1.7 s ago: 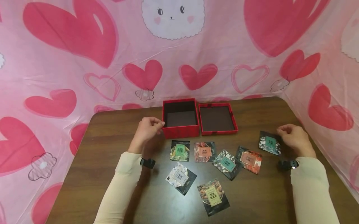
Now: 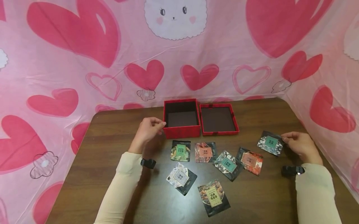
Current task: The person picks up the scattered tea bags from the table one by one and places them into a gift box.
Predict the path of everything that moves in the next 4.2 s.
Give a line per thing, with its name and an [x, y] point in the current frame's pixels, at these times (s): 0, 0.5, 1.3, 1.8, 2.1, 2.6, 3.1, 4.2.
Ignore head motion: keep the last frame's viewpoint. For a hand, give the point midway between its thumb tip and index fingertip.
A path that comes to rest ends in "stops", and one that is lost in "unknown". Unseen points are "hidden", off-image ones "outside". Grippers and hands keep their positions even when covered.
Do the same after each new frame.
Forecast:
teal-label tea bag: [270, 143] [273, 134] [267, 124] [252, 120] [242, 118] [224, 117] [209, 115] [184, 109]
right hand: [286, 138] [288, 130] [283, 120] [265, 115] [255, 113] [237, 111] [220, 108] [195, 102]

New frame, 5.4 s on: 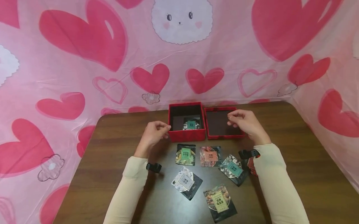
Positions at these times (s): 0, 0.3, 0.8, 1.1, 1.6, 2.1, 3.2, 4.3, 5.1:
orange-red tea bag: [251, 166] [251, 166] [251, 166] [251, 166] [251, 166] [257, 165] [257, 163] [261, 158] [264, 139]
right hand: [229, 117] [245, 123] [268, 137] [278, 141] [274, 147] [268, 159] [270, 163] [277, 159] [279, 139]

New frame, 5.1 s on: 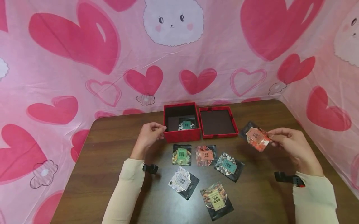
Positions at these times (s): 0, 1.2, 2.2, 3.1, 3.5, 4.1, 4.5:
orange-red tea bag: [256, 136] [214, 122] [184, 112] [184, 127] stops
right hand: [270, 136] [226, 118] [196, 109] [201, 111] [211, 116] [232, 129] [242, 138]

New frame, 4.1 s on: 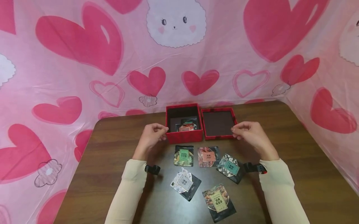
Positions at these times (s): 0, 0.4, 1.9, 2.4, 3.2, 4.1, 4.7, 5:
teal-label tea bag: [231, 168] [231, 168] [231, 168] [229, 168] [230, 168] [231, 167] [234, 156] [232, 154]
right hand: [234, 130] [245, 140] [244, 160] [244, 169] [245, 169] [248, 162] [252, 153] [251, 152]

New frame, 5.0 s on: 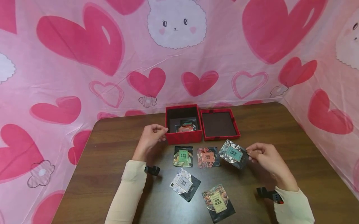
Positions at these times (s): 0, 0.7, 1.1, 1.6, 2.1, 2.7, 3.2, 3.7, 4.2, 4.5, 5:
teal-label tea bag: [234, 154] [227, 149] [221, 145] [215, 142] [209, 137] [202, 132] [195, 127] [187, 121] [183, 118] [182, 117] [184, 127]
right hand: [250, 152] [243, 147] [236, 143] [230, 139] [224, 135] [217, 130] [209, 125] [200, 119] [196, 116] stops

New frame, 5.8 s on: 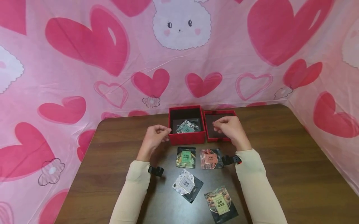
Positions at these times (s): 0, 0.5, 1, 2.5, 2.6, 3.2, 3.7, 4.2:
right hand: [215, 124] [225, 132] [222, 140] [218, 152] [219, 153] [222, 154] [223, 152] [225, 151]

